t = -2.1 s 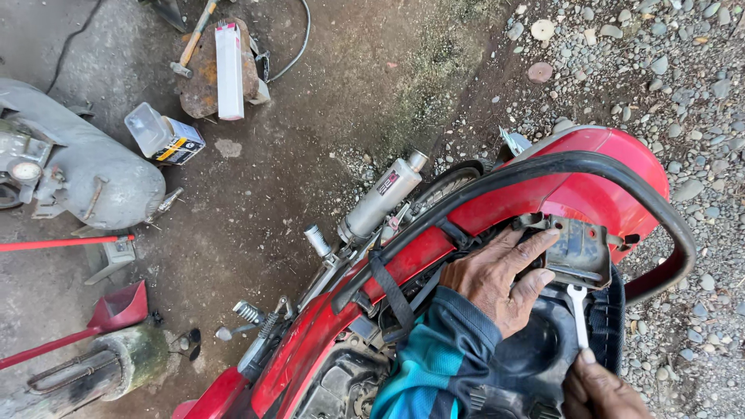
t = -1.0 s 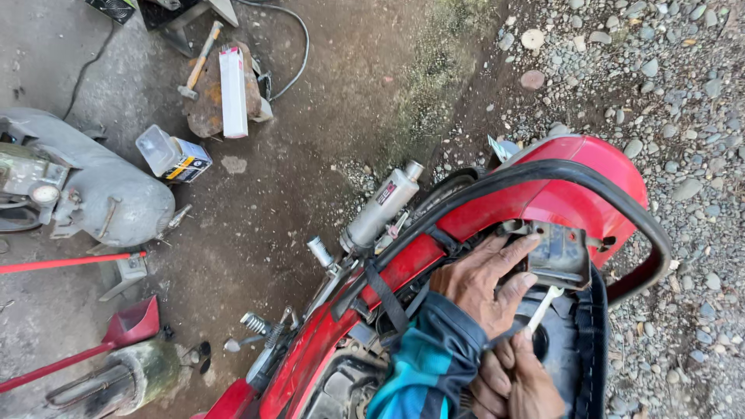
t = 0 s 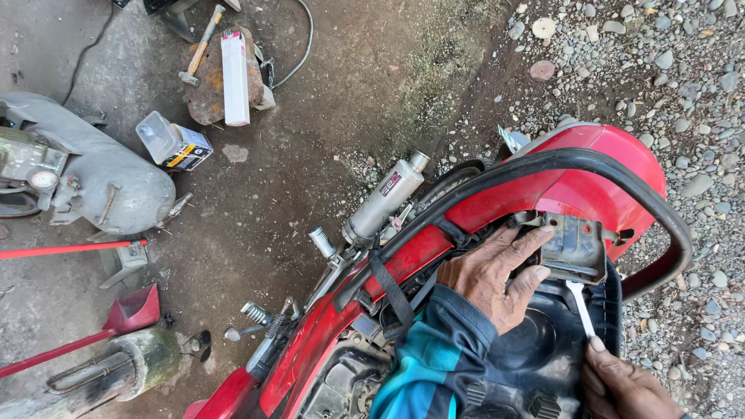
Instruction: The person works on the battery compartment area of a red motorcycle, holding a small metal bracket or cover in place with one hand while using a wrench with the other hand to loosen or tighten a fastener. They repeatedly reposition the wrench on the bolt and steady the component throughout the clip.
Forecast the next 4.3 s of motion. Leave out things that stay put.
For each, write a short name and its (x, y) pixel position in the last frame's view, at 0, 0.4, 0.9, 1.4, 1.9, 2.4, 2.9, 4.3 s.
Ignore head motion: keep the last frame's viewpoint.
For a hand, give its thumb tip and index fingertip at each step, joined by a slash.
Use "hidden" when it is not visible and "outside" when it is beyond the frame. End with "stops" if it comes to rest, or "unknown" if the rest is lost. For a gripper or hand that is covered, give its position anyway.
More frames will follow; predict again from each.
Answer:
silver open-end wrench: (583, 312) (541, 301) (573, 311) (575, 311) (538, 301) (574, 313) (577, 311) (576, 322)
right hand: (594, 346)/(600, 384) (522, 321)/(499, 351) (577, 349)/(579, 380) (593, 345)/(599, 382) (524, 324)/(501, 361) (582, 354)/(587, 388) (593, 347)/(602, 386) (579, 363)/(570, 379)

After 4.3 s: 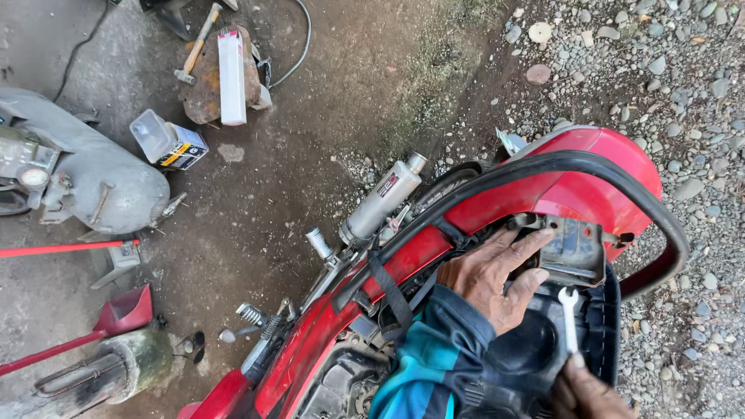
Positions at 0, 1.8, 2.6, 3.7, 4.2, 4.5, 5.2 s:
silver open-end wrench: (570, 322) hidden hidden (570, 303) (536, 294) (532, 293) (582, 305)
left hand: (541, 274)/(549, 230) (542, 267)/(547, 225) (532, 258)/(542, 218) (542, 260)/(550, 209) (537, 259)/(543, 211) (540, 258)/(548, 209) (545, 259)/(554, 207)

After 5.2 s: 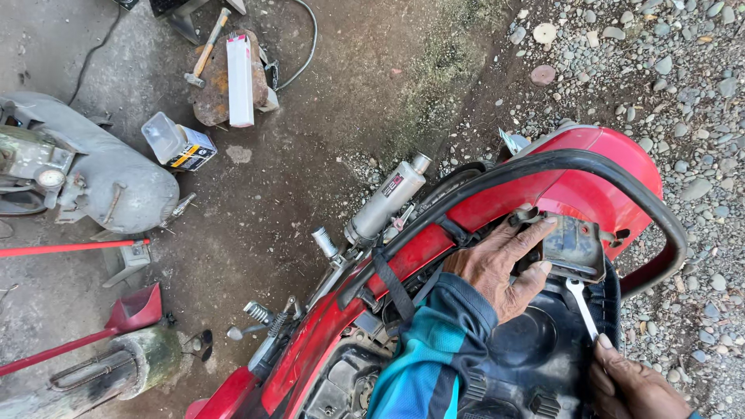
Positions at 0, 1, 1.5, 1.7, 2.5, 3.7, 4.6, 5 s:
silver open-end wrench: (584, 312) (551, 325) (576, 310) (580, 309) (541, 322) (569, 309) stops
right hand: (603, 343)/(606, 384) (543, 342)/(528, 365) (589, 343)/(595, 385) (596, 337)/(601, 380) (531, 353)/(518, 359) (568, 336)/(572, 377) (579, 341)/(588, 380) (572, 336)/(581, 377)

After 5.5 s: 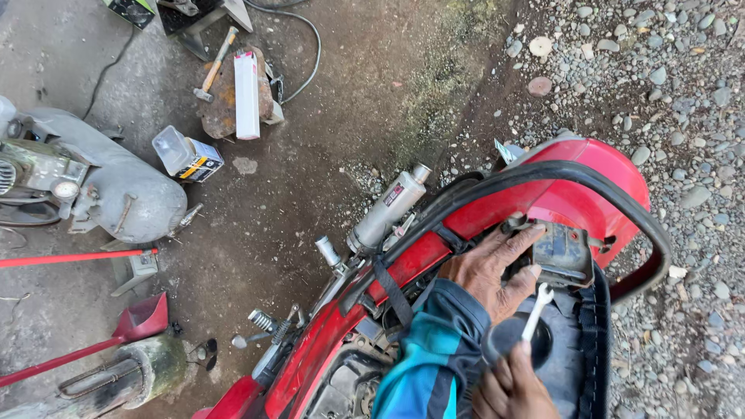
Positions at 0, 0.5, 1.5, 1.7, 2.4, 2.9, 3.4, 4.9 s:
silver open-end wrench: (534, 315) (570, 311) (526, 303) (532, 306) (560, 313) (556, 314) (547, 322) (522, 328)
right hand: (528, 342)/(517, 382) (578, 342)/(590, 387) (513, 317)/(486, 346) (520, 321)/(499, 351) (567, 348)/(571, 379) (550, 334)/(550, 379) (539, 349)/(534, 389) (520, 348)/(511, 388)

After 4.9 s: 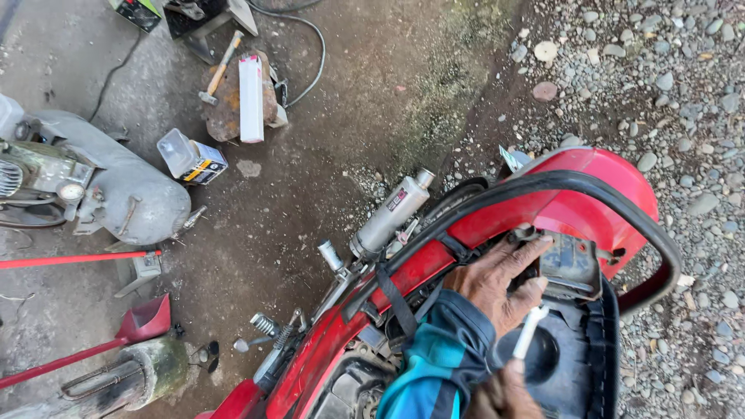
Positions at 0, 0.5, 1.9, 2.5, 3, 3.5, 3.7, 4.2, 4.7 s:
silver open-end wrench: (526, 335) (593, 327) (596, 333) (587, 331) (587, 328) (536, 319) (563, 337) (590, 330) (543, 317)
right hand: (524, 355)/(515, 396) (607, 363)/(617, 405) (605, 376)/(615, 414) (606, 368)/(614, 411) (602, 363)/(610, 402) (516, 337)/(501, 367) (550, 362)/(549, 402) (603, 367)/(606, 398) (521, 343)/(503, 373)

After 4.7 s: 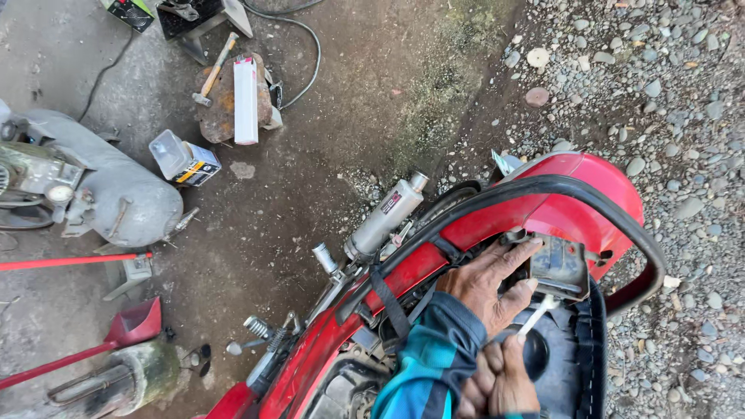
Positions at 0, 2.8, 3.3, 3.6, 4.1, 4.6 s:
silver open-end wrench: (533, 319) hidden hidden hidden (561, 325) (551, 329)
rusty metal bracket: (558, 265) hidden hidden (546, 250) (554, 259) (551, 260)

